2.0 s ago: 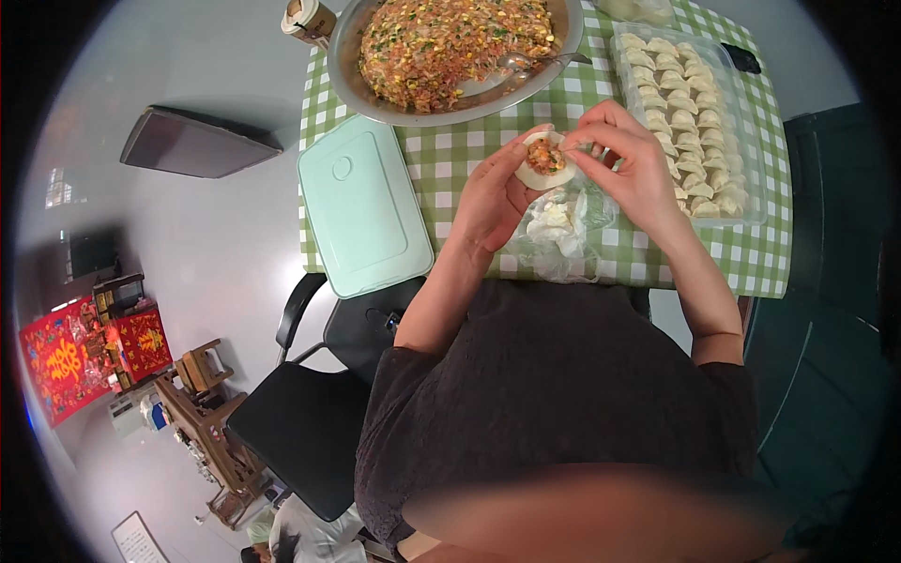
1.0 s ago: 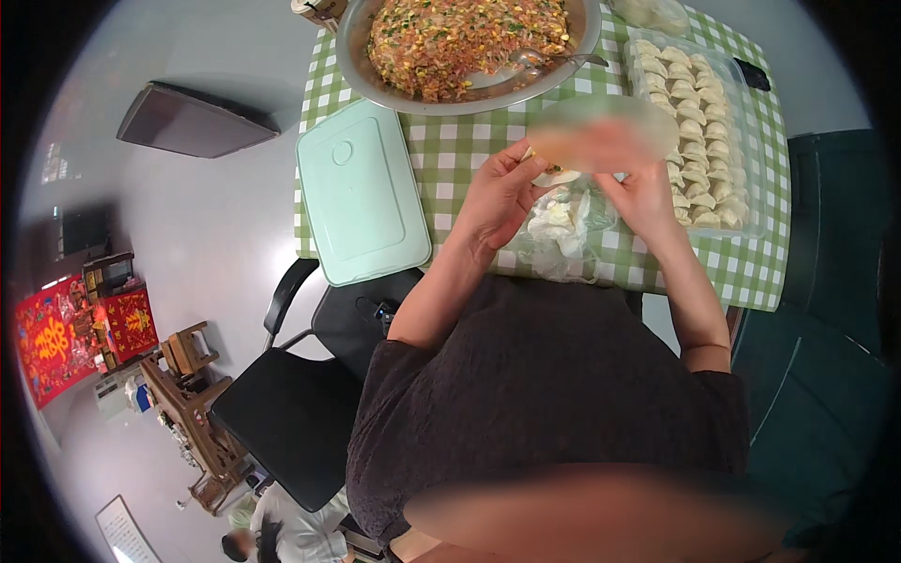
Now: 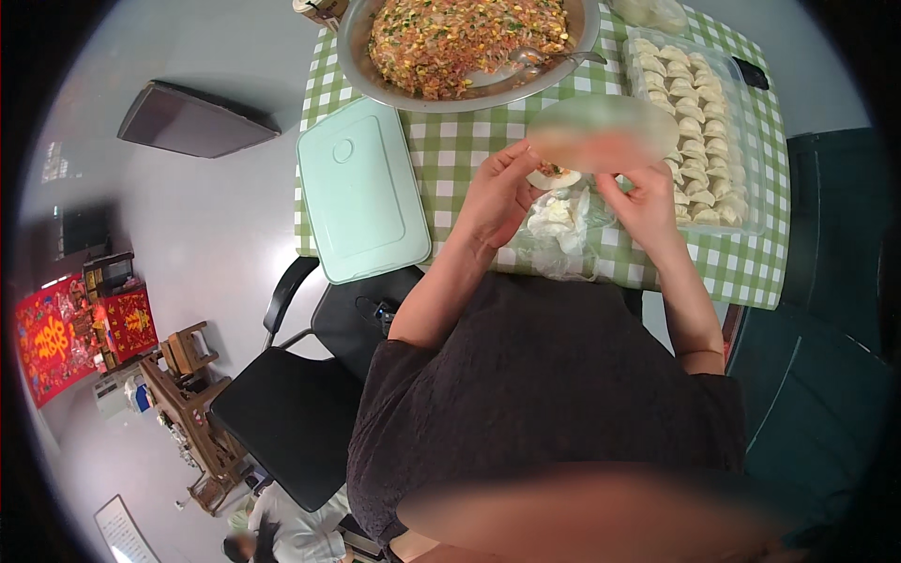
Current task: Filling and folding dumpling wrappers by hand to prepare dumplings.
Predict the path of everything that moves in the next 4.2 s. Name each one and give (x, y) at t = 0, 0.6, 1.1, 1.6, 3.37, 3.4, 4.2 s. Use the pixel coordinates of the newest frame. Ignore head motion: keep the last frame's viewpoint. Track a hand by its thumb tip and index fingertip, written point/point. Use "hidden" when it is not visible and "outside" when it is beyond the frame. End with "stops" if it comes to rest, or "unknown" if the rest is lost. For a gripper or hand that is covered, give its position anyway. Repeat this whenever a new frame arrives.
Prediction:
dumpling wrapper with filling: (553, 162) (537, 158) (545, 169) (509, 156) (533, 163) (533, 163) (491, 78)
left hand: (542, 146)/(560, 130) (532, 148)/(542, 128) (547, 161)/(551, 138) (499, 140)/(512, 132) (518, 146)/(533, 137) (517, 146)/(534, 137) (464, 66)/(482, 49)
right hand: (594, 168)/(577, 151) (597, 124)/(585, 114) (563, 152)/(562, 140) (589, 172)/(582, 157) (580, 218)/(590, 215) (580, 217)/(589, 214) (566, 49)/(555, 39)

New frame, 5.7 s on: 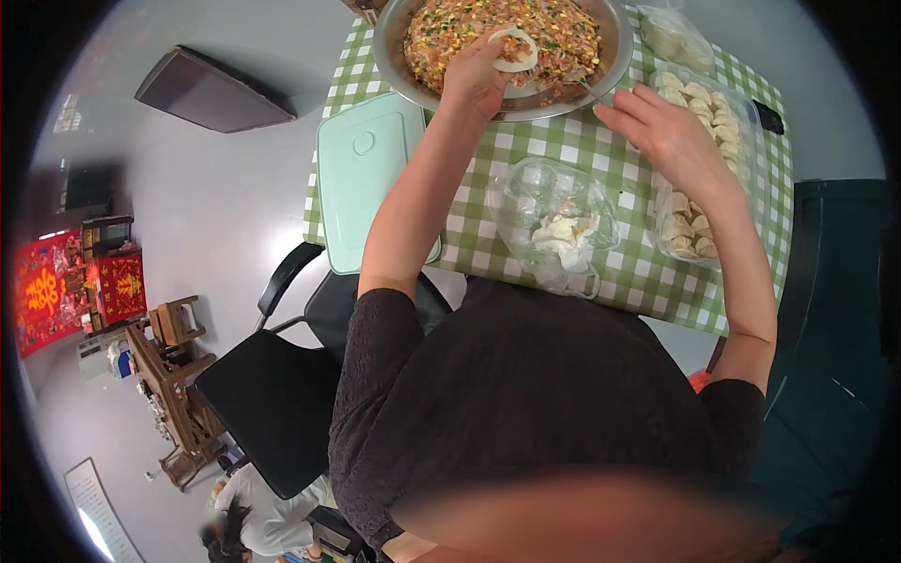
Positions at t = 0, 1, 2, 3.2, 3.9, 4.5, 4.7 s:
dumpling wrapper with filling: (512, 49) (520, 86) (567, 123) (570, 130) (580, 161) (580, 171) (582, 174)
metal spoon: (586, 86) (604, 70) stops
left hand: (496, 39)/(509, 29) (506, 76)/(517, 57) (563, 115)/(568, 90) (559, 119)/(573, 101) (575, 145)/(586, 135) (588, 161)/(584, 135) (585, 161)/(589, 144)
right hand: (633, 132)/(610, 108) (627, 69)/(623, 53) (603, 136)/(597, 115) (618, 150)/(610, 126) (601, 158)/(604, 152) (598, 165)/(598, 153) (601, 165)/(600, 159)

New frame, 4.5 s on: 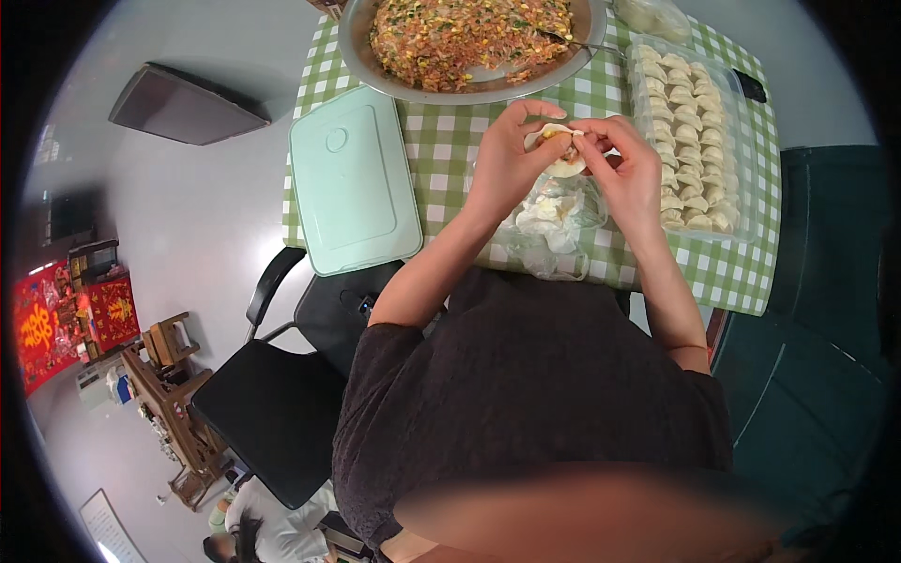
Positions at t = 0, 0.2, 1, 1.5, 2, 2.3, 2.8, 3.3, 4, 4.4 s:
left hand: (567, 138)/(561, 112) (565, 138)/(567, 121) (563, 144)/(560, 129) (560, 138)/(558, 124) (559, 148)/(555, 129) (556, 146)/(556, 135) (558, 156)/(559, 139) (555, 155)/(554, 147) stops
right hand: (578, 141)/(578, 129) (581, 141)/(580, 135) (577, 147)/(578, 136) (579, 148)/(580, 144) (574, 152)/(576, 145) (576, 153)/(579, 149) (574, 154)/(578, 146) (575, 159)/(577, 151) stops

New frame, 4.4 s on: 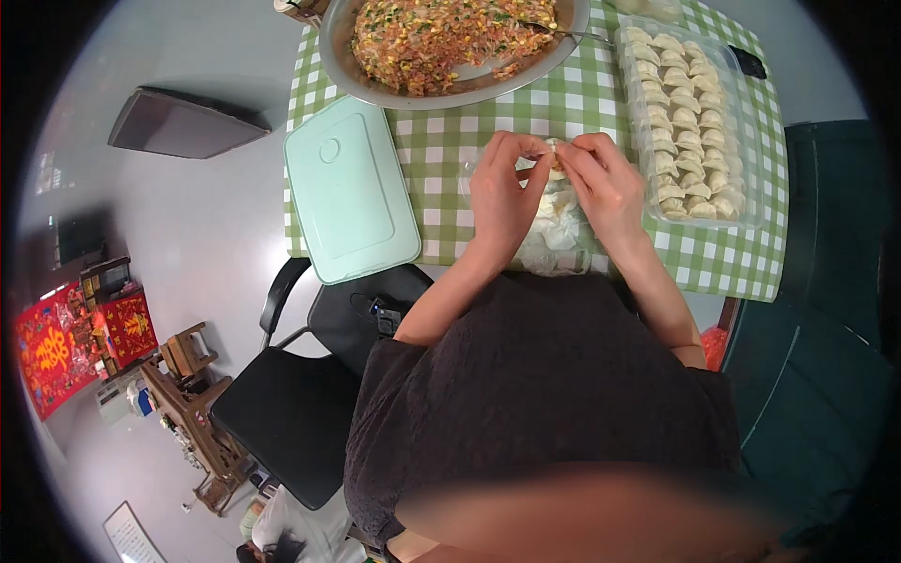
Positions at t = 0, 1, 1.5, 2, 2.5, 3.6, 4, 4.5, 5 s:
left hand: (547, 157)/(542, 150) (561, 173)/(558, 131) (557, 160)/(556, 128) (566, 165)/(567, 131) (564, 176)/(563, 131) (555, 174)/(560, 137) (554, 177)/(559, 138) (567, 171)/(566, 137) (568, 168)/(566, 140)
right hand: (566, 159)/(565, 148) (569, 159)/(570, 151) (570, 171)/(565, 148) (568, 176)/(559, 143) (567, 169)/(565, 146) (567, 178)/(564, 159) (564, 178)/(563, 164) (569, 160)/(571, 149) (565, 159)/(567, 149)

